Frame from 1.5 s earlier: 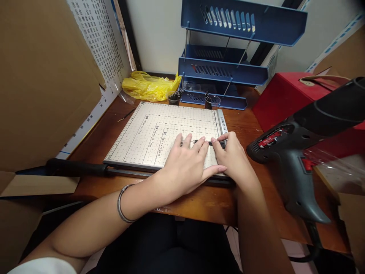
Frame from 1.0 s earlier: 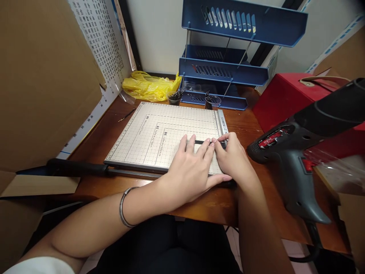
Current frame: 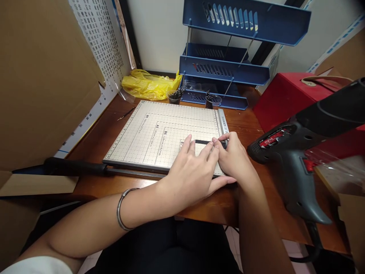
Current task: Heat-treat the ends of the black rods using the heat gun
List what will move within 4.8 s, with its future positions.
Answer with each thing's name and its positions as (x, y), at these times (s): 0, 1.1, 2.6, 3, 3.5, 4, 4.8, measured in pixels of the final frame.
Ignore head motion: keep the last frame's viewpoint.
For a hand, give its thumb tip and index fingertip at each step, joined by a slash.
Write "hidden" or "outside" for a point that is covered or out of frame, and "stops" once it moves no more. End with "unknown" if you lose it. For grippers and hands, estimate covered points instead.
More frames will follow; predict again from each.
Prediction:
left hand: (236, 181)/(218, 144) (232, 178)/(215, 143) (232, 177)/(218, 142) (232, 178)/(217, 143) (233, 180)/(218, 143) (233, 183)/(220, 144) (218, 164)/(195, 136)

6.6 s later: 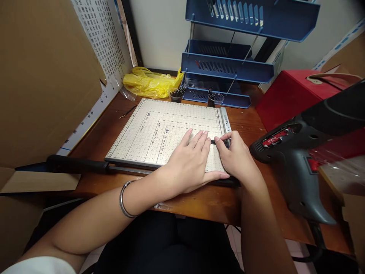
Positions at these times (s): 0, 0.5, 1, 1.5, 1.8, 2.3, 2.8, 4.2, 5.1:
right hand: (216, 137)/(221, 142) (216, 138)/(221, 142) (216, 139)/(214, 141) (220, 138)/(218, 141) (222, 139)/(222, 142) (223, 139)/(224, 141) (217, 139)/(223, 137) (223, 143)/(222, 140) (222, 138)/(226, 135)

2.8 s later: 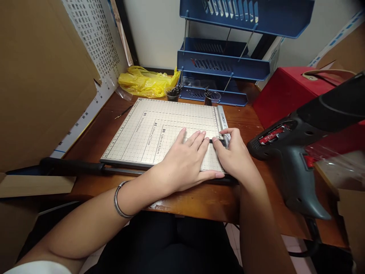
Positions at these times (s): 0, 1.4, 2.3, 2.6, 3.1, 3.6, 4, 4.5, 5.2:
right hand: (214, 138)/(221, 135) (221, 142)/(220, 139) (220, 137)/(223, 134) (226, 130)/(231, 129) (222, 140)/(230, 131) (221, 140)/(226, 132) (230, 136)/(230, 128) (246, 140)/(250, 132) (329, 150)/(347, 144)

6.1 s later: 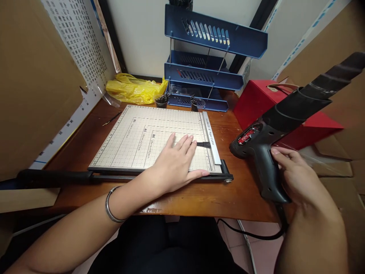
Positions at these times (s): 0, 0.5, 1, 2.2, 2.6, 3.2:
dark gray heat gun: (273, 129) (273, 129) (274, 123) hidden (291, 84) hidden

